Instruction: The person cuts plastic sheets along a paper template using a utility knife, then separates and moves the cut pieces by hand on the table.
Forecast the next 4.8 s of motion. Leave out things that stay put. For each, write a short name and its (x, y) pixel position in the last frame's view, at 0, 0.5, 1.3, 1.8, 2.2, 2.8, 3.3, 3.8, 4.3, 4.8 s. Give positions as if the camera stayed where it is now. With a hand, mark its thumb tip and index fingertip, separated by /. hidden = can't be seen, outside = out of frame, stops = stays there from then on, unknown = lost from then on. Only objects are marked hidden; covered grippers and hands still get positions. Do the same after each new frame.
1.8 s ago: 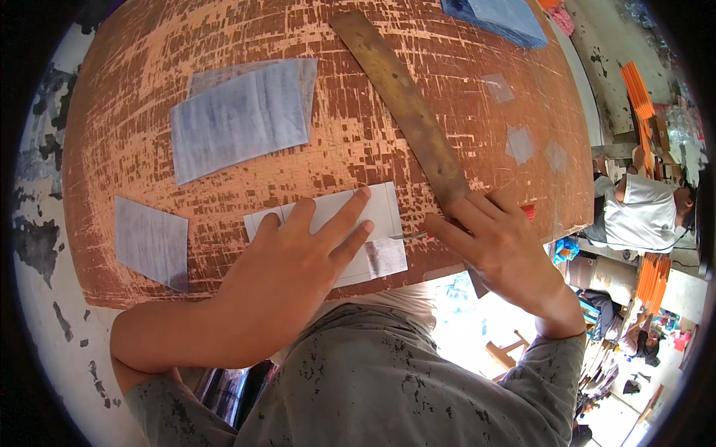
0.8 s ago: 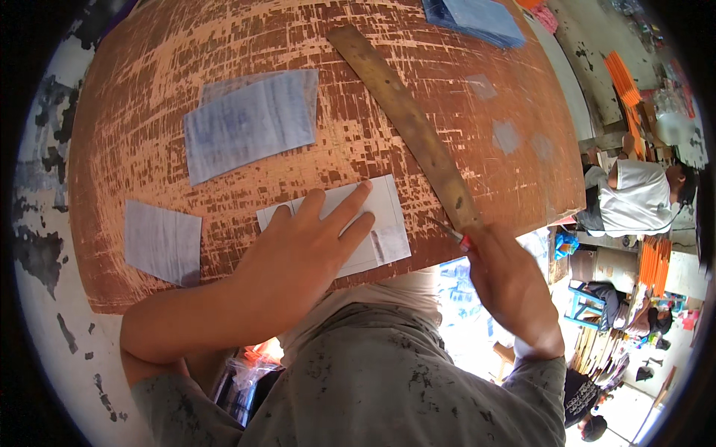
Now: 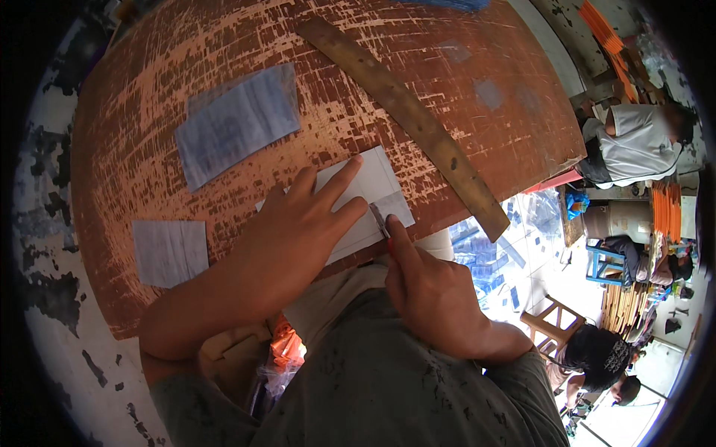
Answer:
red utility knife: (392, 244) (390, 243) (388, 243) (396, 260) (400, 270) (375, 284) (350, 274) (345, 273) (335, 270) (335, 268)
left hand: (312, 231)/(353, 205) (313, 239)/(348, 209) (313, 239)/(346, 211) (309, 230)/(346, 209) (312, 230)/(345, 209) (317, 222)/(327, 215) (309, 213)/(314, 214) (316, 209)/(323, 211) (307, 208)/(324, 208) (306, 207)/(324, 208)
right hand: (394, 268)/(395, 218) (393, 268)/(392, 217) (395, 272)/(393, 220) (397, 288)/(402, 237) (401, 298)/(406, 245) (377, 300)/(382, 285) (354, 297)/(359, 271) (348, 291)/(355, 278) (338, 290)/(348, 283) (335, 287)/(347, 275)

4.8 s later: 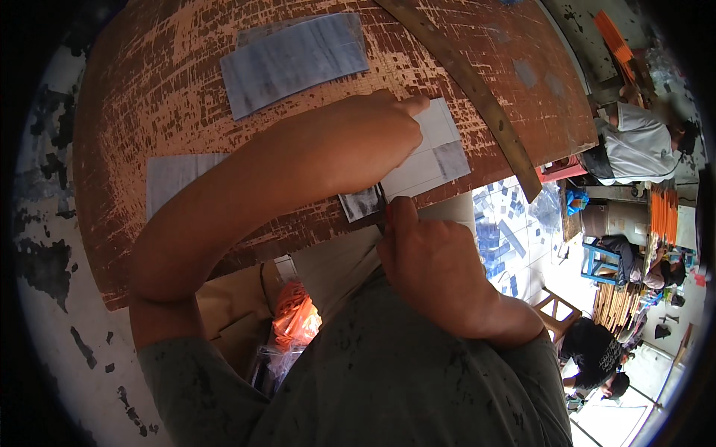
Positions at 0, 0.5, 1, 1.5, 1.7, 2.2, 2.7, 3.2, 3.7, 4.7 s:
red utility knife: (387, 216) (392, 220) (405, 247) (430, 217) (429, 218) (430, 221) (388, 178) (384, 177) (385, 177) (395, 173)
left hand: (362, 149)/(383, 150) (360, 148)/(383, 150) (359, 148)/(384, 149) (385, 148)/(376, 148) (386, 152)/(371, 155) (350, 168)/(366, 167) (355, 162)/(375, 151) (359, 162)/(383, 136) (358, 164)/(381, 133) (352, 168)/(380, 139)
right hand: (386, 235)/(399, 223) (394, 245)/(402, 228) (408, 271)/(416, 264) (442, 234)/(419, 193) (437, 230)/(414, 190) (440, 231)/(419, 195) (411, 179)/(406, 165) (400, 177)/(397, 162) (399, 178)/(403, 164) (423, 173)/(412, 162)

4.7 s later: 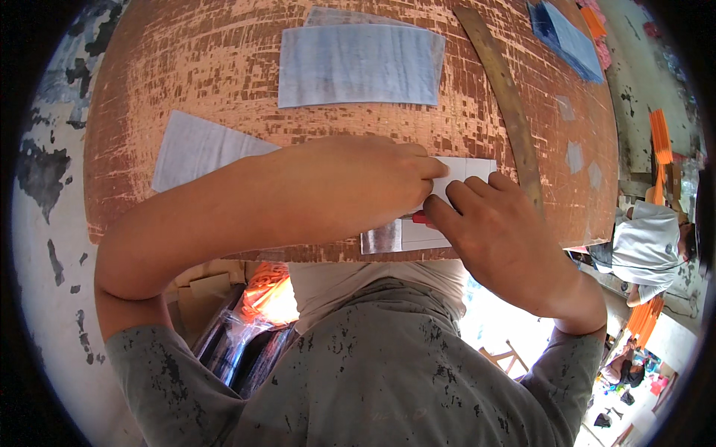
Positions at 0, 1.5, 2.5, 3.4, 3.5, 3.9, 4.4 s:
red utility knife: (422, 218) (440, 212) (493, 314) (509, 315) (515, 316) (533, 283) (498, 284)
white paper template: (430, 199) (430, 199) (452, 245) (466, 257) (468, 257) (479, 220) (457, 201)
clear plastic sheet: (428, 205) (428, 205) (420, 195) (366, 66) stops
clear plastic sheet: (209, 158) (209, 158) (209, 158) (216, 171) (212, 167) (288, 199) (421, 183)
left hand: (383, 199)/(419, 177) (387, 188)/(428, 173) (366, 266)/(363, 162) (228, 152)/(203, 82) (213, 175)/(183, 123) (290, 216)/(255, 168) (419, 213)/(397, 161)
right hand: (448, 228)/(442, 214) (471, 224)/(470, 218) (476, 295)/(484, 284) (490, 290)/(497, 290) (491, 288)/(501, 289) (506, 252)/(521, 251) (484, 255)/(495, 246)

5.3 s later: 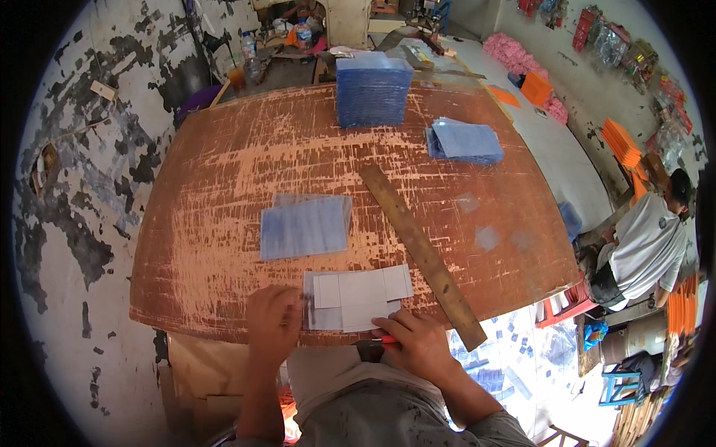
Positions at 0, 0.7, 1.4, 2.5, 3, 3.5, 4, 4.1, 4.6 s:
red utility knife: (387, 340) (402, 321) (403, 330) (411, 330) (410, 329) (402, 323) (403, 316) (406, 317) (421, 302)
white paper template: (362, 295) (352, 301) (350, 306) (355, 306) (353, 304) (350, 300) stops
left hand: (298, 307)/(294, 291) (333, 334)/(326, 297) (331, 336)/(318, 308) (336, 337)/(323, 308) (333, 334)/(322, 304) (339, 326)/(321, 298) (337, 329)/(364, 291) (332, 325)/(366, 292) (335, 318)/(379, 285)
right hand: (383, 343)/(374, 323) (401, 331)/(392, 294) (409, 337)/(397, 292) (415, 336)/(400, 288) (413, 333)/(400, 286) (403, 333)/(397, 284) (402, 328)/(400, 282) (402, 326)/(397, 282) (426, 308)/(422, 292)

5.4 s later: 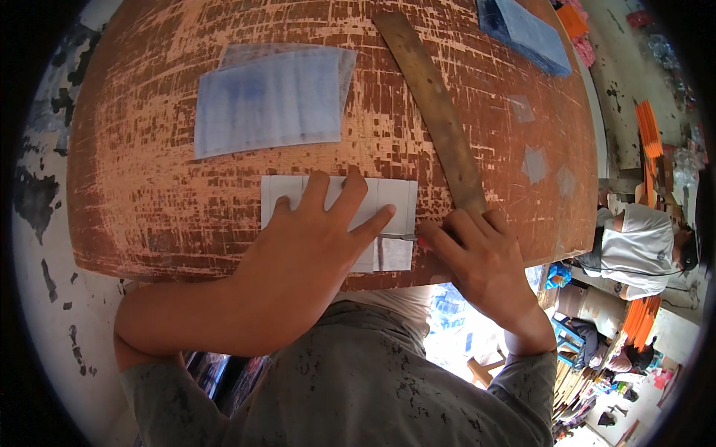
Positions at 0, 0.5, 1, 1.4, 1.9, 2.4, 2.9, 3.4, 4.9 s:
red utility knife: (425, 238) (425, 238) (445, 240) (455, 239) (460, 269) (377, 273) (375, 270) (375, 271) (370, 319)
left hand: (321, 248)/(387, 209) (315, 248)/(387, 207) (312, 248)/(386, 206) (309, 248)/(385, 204) (315, 246)/(386, 205) (320, 236)/(385, 207) (317, 233)/(382, 199) (320, 231)/(384, 202) (324, 227)/(388, 197)
right hand: (436, 251)/(426, 232) (449, 254)/(432, 227) (466, 252)/(453, 231) (480, 256)/(461, 231) (459, 284)/(462, 269) (372, 300)/(402, 250) (365, 290)/(392, 247) (368, 290)/(390, 247) (366, 326)/(372, 279)

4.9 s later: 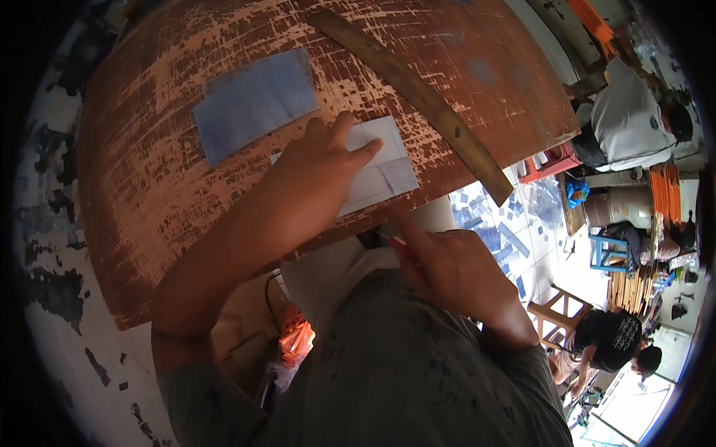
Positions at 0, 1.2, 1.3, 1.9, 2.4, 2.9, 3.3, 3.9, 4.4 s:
red utility knife: (403, 248) (397, 247) (394, 241) (343, 225) (340, 226) (341, 226) (345, 235) (354, 258) (368, 206)
left hand: (333, 188)/(374, 142) (292, 189)/(338, 174) (291, 187)/(337, 175) (292, 179)/(338, 175) unknown
right hand: (403, 258)/(389, 209) (397, 253)/(386, 212) (394, 255)/(392, 229) (342, 243)/(356, 238) (336, 239)/(352, 236) (337, 240)/(353, 237) (343, 255)/(359, 250) (350, 271)/(368, 269) (393, 211)/(373, 194)

